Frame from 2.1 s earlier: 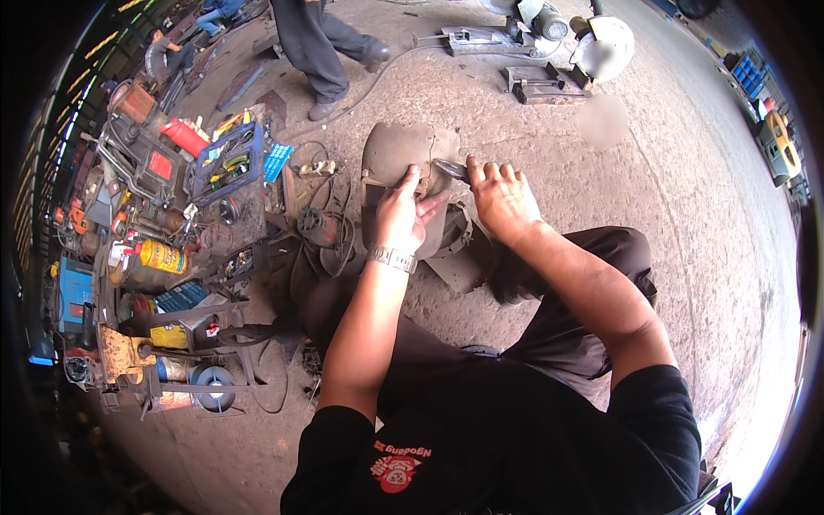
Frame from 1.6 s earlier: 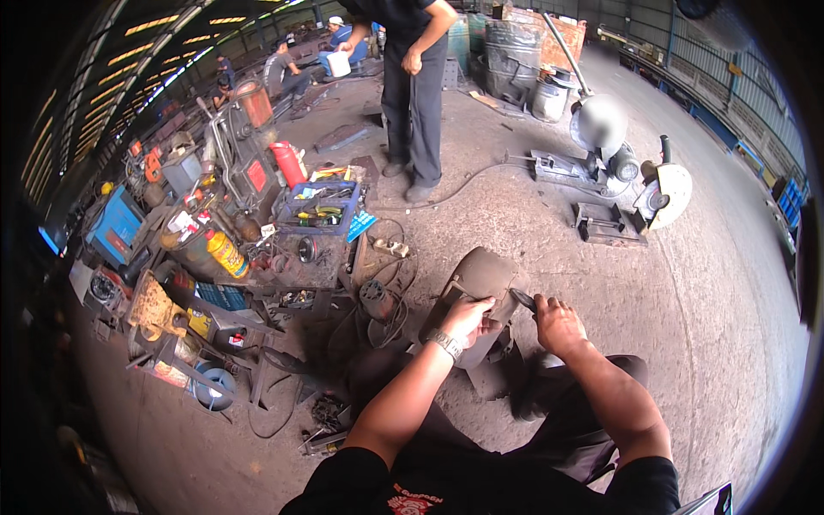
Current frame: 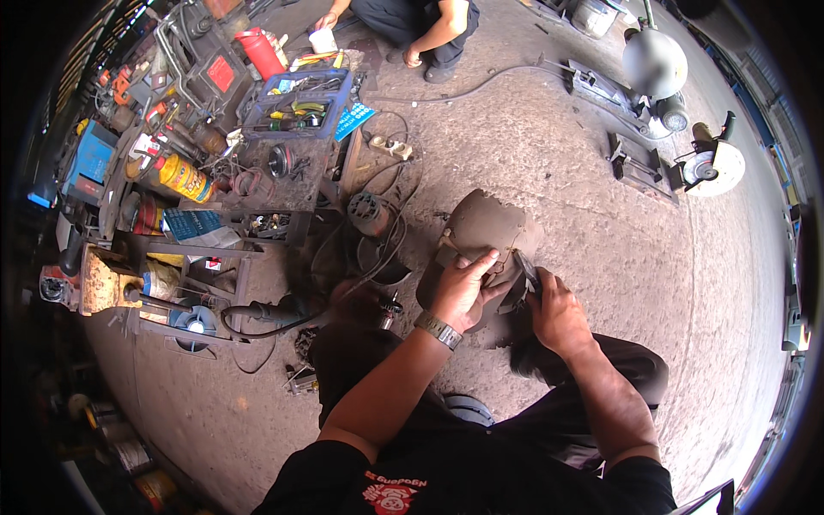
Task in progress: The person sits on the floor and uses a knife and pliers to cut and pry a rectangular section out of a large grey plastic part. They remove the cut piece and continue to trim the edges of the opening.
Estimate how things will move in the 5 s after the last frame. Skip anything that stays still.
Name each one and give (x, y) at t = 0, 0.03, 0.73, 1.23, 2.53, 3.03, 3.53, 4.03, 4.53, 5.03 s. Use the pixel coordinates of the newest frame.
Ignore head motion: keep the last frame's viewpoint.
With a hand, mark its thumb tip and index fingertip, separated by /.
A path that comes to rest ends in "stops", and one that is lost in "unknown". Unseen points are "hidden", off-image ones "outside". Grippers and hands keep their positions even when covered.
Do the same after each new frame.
grey plastic welding mask shell: (482, 247) (481, 246) (483, 243) (479, 240) (470, 246) (470, 247) (466, 244) (467, 237) (476, 239) (474, 239)
left hand: (495, 256)/(491, 249) (494, 256)/(491, 249) (508, 258)/(502, 246) (503, 257)/(496, 244) (506, 262)/(491, 251) (505, 261)/(486, 244) (499, 258)/(484, 250) (492, 259)/(475, 240) stops

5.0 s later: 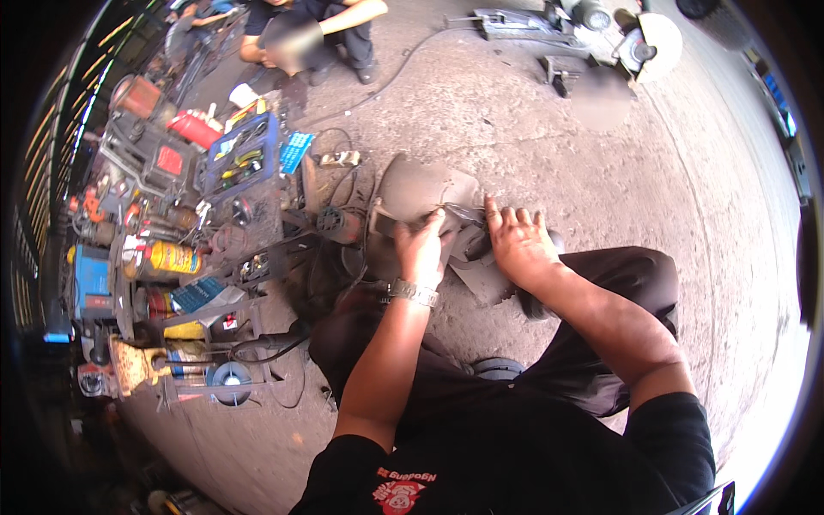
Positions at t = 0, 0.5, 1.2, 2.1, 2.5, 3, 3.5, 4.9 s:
grey plastic welding mask shell: (416, 203) (384, 230) (395, 229) (410, 188) (401, 190) (401, 188) (401, 179) (444, 216)
black and green handled pliers: (471, 216) (451, 228) (469, 223) (476, 234) (476, 231) (474, 232) (470, 255) (517, 166)
left hand: (440, 211)/(424, 204) (422, 217)/(395, 219) (436, 214)/(407, 212) (434, 215)/(421, 194) (436, 223)/(418, 202) (435, 217)/(415, 200) (433, 216)/(410, 194) (433, 219)/(434, 211)
right hand: (503, 236)/(494, 198) (482, 249)/(466, 208) (482, 250)/(484, 212) (477, 259)/(484, 251) (480, 259)/(489, 256) (476, 262)/(482, 256) (478, 242)/(444, 266) (482, 211)/(514, 171)

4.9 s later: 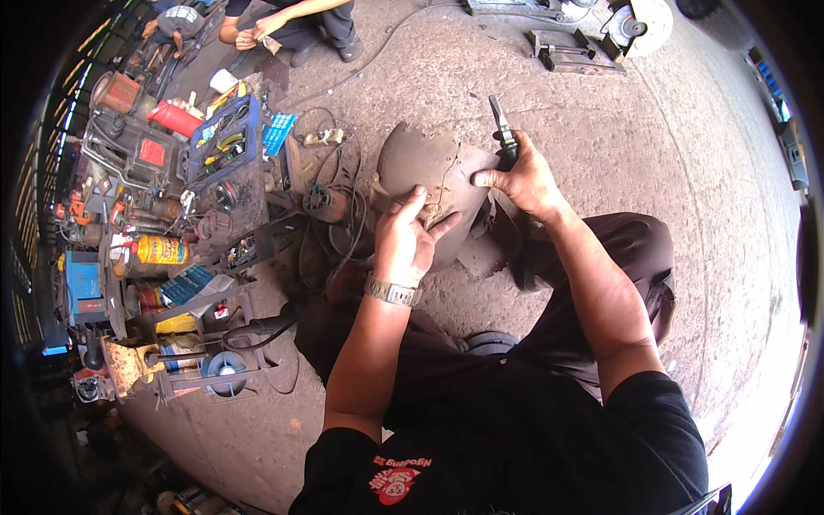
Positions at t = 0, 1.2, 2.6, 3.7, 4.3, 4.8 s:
grey plastic welding mask shell: (431, 187) (447, 201) (356, 160) (376, 138) (355, 163) (361, 163)
black and green handled pliers: (505, 134) (509, 138) (450, 209) (454, 236) (439, 203) (444, 202)
left hand: (420, 190)/(421, 182) (426, 199)/(441, 190) (396, 187)/(368, 169) (404, 186)/(376, 166) (394, 188)/(368, 175) (399, 189)/(372, 174)
right hand: (470, 180)/(501, 140) (475, 175)/(511, 141) (457, 241)/(459, 216) (458, 228)/(420, 244) (452, 227)/(455, 197) (460, 225)/(460, 190)

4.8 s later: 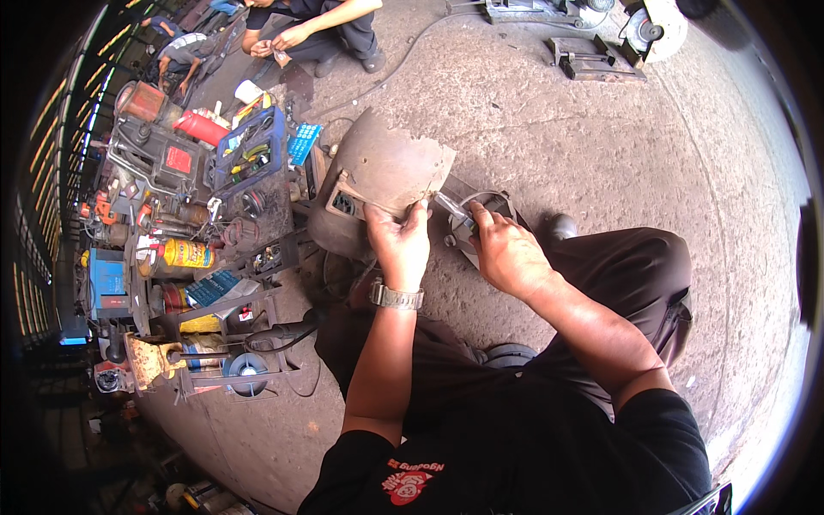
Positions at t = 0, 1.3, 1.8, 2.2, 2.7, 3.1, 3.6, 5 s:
grey plastic welding mask shell: (381, 178) (395, 181) (408, 189) (405, 186) (389, 173) (392, 168) (377, 169) (385, 174)
black and green handled pliers: (462, 216) (467, 226) (472, 227) (472, 226) (466, 225) (471, 223) (470, 240) (474, 224)
left hand: (418, 203)/(392, 189) (426, 209)/(414, 189) (431, 209)/(424, 187) (433, 205)/(422, 188) (426, 201)/(402, 185) (425, 198)/(402, 179) (421, 199)/(396, 183) (438, 202)/(408, 197)
right hand: (478, 239)/(478, 205) (474, 250)/(479, 232) (480, 246)/(486, 225) (472, 248)/(481, 226) (475, 244)/(474, 219) (473, 247)/(474, 217) (464, 250)/(454, 241) (480, 250)/(487, 226)

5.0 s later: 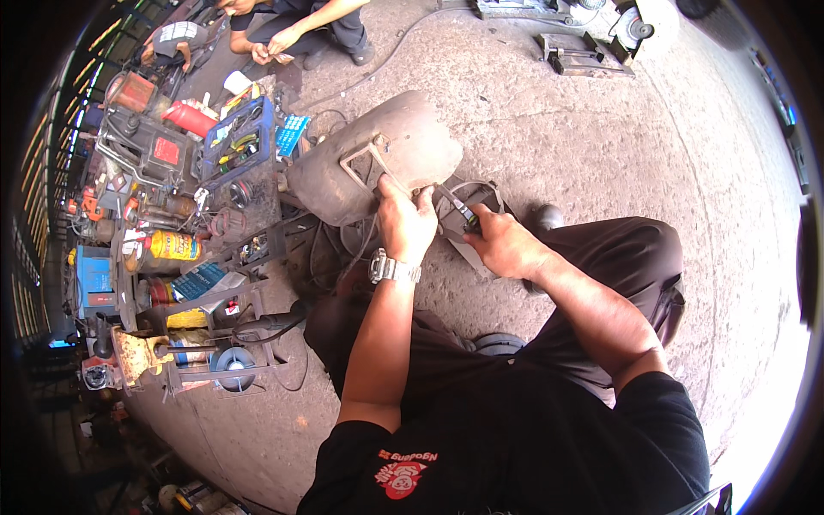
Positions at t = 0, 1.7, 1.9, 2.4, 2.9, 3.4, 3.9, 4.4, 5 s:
grey plastic welding mask shell: (376, 160) (393, 164) (396, 159) (399, 152) (393, 155) (413, 169) (413, 172) (413, 173) (396, 175)
black and green handled pliers: (463, 210) (462, 210) (460, 218) (464, 223) (461, 212) (467, 199) (465, 204) (470, 220) (449, 244)
left hand: (428, 188)/(398, 183) (400, 181)/(392, 174) (404, 181)/(397, 170) (416, 181)/(401, 169) (418, 185)/(405, 166) (411, 187)/(414, 177) (421, 188)/(416, 178) (412, 184)/(409, 181) (416, 180)/(411, 184)
right hand: (470, 235)/(477, 213) (458, 240)/(465, 216) (453, 242)/(452, 230) (454, 238)/(444, 232) (459, 239)/(459, 219) (466, 228)/(469, 210) (464, 230)/(468, 210) (468, 225)/(456, 223) (471, 239)/(462, 233)

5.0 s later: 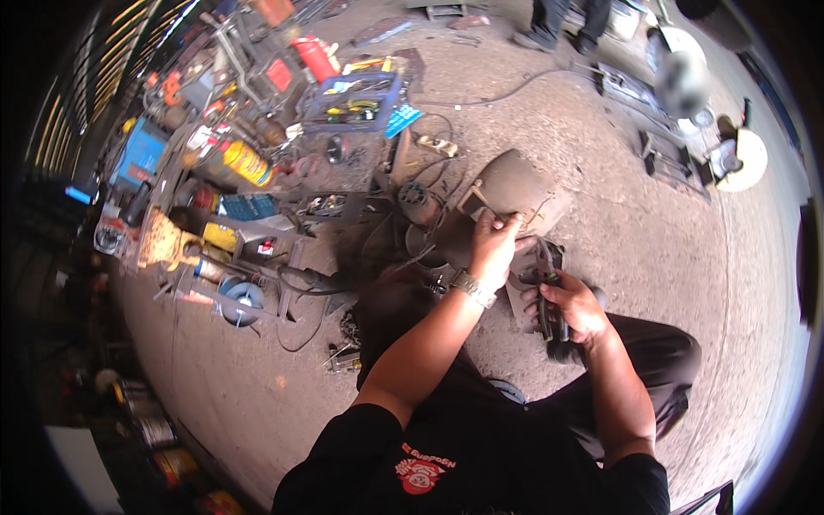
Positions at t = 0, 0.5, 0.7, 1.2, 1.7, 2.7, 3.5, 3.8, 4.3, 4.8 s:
grey plastic welding mask shell: (502, 203) (471, 193) (462, 197) (457, 204) (454, 211) (437, 238) (419, 233) (419, 227) (423, 226) (428, 219)
black and green handled pliers: (547, 281) (527, 299) (531, 311) (523, 332) (507, 330) (493, 331) stops
yellow-green handled cutters: (362, 106) (362, 106) (362, 106) (362, 106) (362, 106) (362, 106) (356, 110) (356, 95) (350, 79) (380, 50)
left hand: (518, 216)/(511, 217) (477, 191)/(473, 183) (454, 185)/(456, 182) (443, 186)/(448, 181) (433, 196)/(441, 191) (443, 229)/(445, 229) (424, 233)/(426, 230) (425, 228)/(427, 224) (429, 227)/(432, 224) (433, 222)/(435, 218)
right hand: (542, 287)/(534, 278) (527, 305)/(526, 289) (530, 324)/(528, 319) (530, 343)/(529, 336) (510, 349)/(506, 337) (413, 117)/(415, 111) (375, 111)/(375, 106) (368, 92)/(372, 88) (354, 77)/(362, 71) (381, 59)/(391, 56)

